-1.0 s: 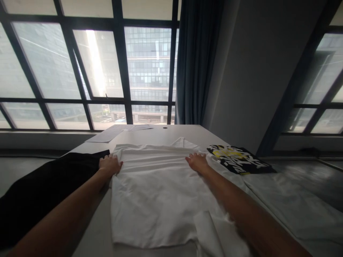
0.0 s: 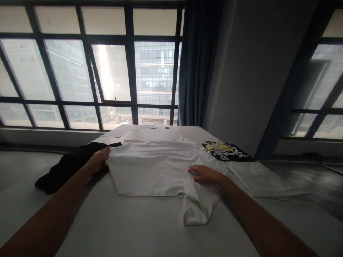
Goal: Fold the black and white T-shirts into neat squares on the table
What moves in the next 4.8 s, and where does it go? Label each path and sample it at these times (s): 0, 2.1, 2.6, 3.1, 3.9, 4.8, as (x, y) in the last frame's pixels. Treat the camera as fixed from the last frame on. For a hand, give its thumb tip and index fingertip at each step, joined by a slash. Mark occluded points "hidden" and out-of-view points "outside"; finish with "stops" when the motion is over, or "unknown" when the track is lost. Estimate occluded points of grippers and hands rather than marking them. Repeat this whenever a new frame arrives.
white T-shirt: (161, 166) (160, 167) (160, 163) (157, 168) (152, 166) (157, 167)
right hand: (193, 180)/(187, 173) (225, 164)/(217, 157) (207, 169)/(208, 161) (209, 167)/(213, 160) (205, 157)/(205, 150) (219, 172)/(221, 172)

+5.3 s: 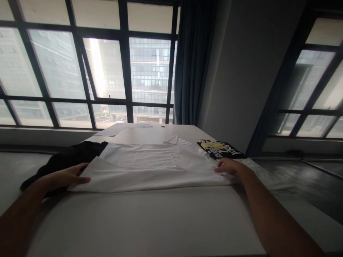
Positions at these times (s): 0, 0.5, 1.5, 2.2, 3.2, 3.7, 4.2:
white T-shirt: (153, 166) (152, 172) (150, 170) (146, 172) (141, 172) (143, 172) (154, 174)
left hand: (93, 174)/(91, 163) (86, 167)/(84, 163) (102, 160)/(103, 160) (114, 173)/(116, 167) (105, 156)/(102, 152) (106, 150)/(105, 146) unknown
right hand: (214, 170)/(218, 169) (218, 179)/(224, 178) (191, 156)/(191, 153) (179, 159)/(176, 156) (176, 131)/(177, 131) (182, 143)/(178, 140) (195, 169)/(190, 162)

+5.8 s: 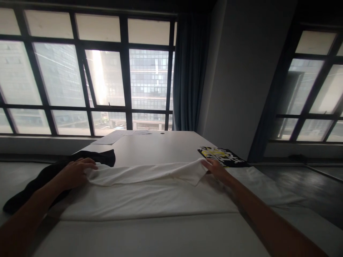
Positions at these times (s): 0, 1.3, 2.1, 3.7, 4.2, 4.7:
white T-shirt: (147, 188) (158, 187) (157, 189) (149, 174) stops
right hand: (200, 161)/(200, 165) (205, 175)/(207, 173) (207, 175)/(208, 173) (206, 170)/(208, 167) (214, 171)/(215, 173) (220, 163)/(217, 162)

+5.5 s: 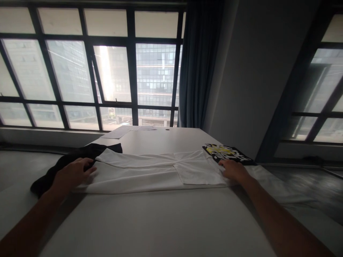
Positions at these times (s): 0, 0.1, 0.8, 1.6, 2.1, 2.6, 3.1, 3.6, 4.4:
white T-shirt: (155, 171) (155, 171) (158, 172) (151, 179) (151, 166) (154, 165) (162, 159) (170, 164) (174, 166)
left hand: (97, 168)/(95, 163) (108, 166)/(108, 165) (128, 166)/(130, 165) (128, 188)/(125, 182) (130, 172)/(133, 167) (133, 173)/(136, 167) (138, 180)/(144, 172) (155, 187)/(156, 188) (144, 183)/(154, 184)
right hand: (222, 171)/(217, 166) (206, 167)/(204, 163) (191, 174)/(190, 168) (179, 167)/(188, 163) (175, 148)/(177, 145) (163, 150)/(169, 147) (170, 144)/(173, 147) (182, 170)/(182, 165) (202, 190)/(195, 190)

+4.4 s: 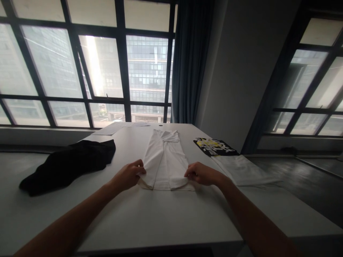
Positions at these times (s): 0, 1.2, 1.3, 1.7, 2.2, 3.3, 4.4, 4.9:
white T-shirt: (165, 158) (164, 159) (165, 160) (168, 163) (168, 165) (162, 162) (162, 162) (163, 169)
left hand: (137, 175)/(147, 175) (152, 194)/(154, 186) (143, 199)/(151, 184) (146, 187)/(146, 189) (140, 186)/(145, 184) (143, 170)/(142, 160) (137, 183)/(143, 175) (137, 176)/(134, 176)
right hand: (191, 177)/(184, 179) (179, 183)/(179, 182) (182, 173)/(184, 174) (195, 182)/(192, 179) (205, 184)/(188, 173) (181, 170)/(181, 161) (199, 182)/(186, 169) (191, 174)/(189, 176)

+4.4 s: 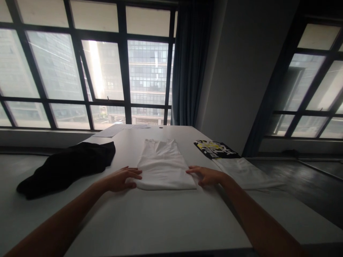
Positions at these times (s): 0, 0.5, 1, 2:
white T-shirt: (162, 166) (164, 172) (159, 172) (159, 169)
left hand: (137, 187)/(143, 179) (136, 180)/(134, 179) (142, 165)/(139, 158) (154, 178)/(154, 168)
right hand: (200, 186)/(187, 172) (192, 178)/(190, 180) (178, 166)/(179, 158) (165, 176)/(165, 167)

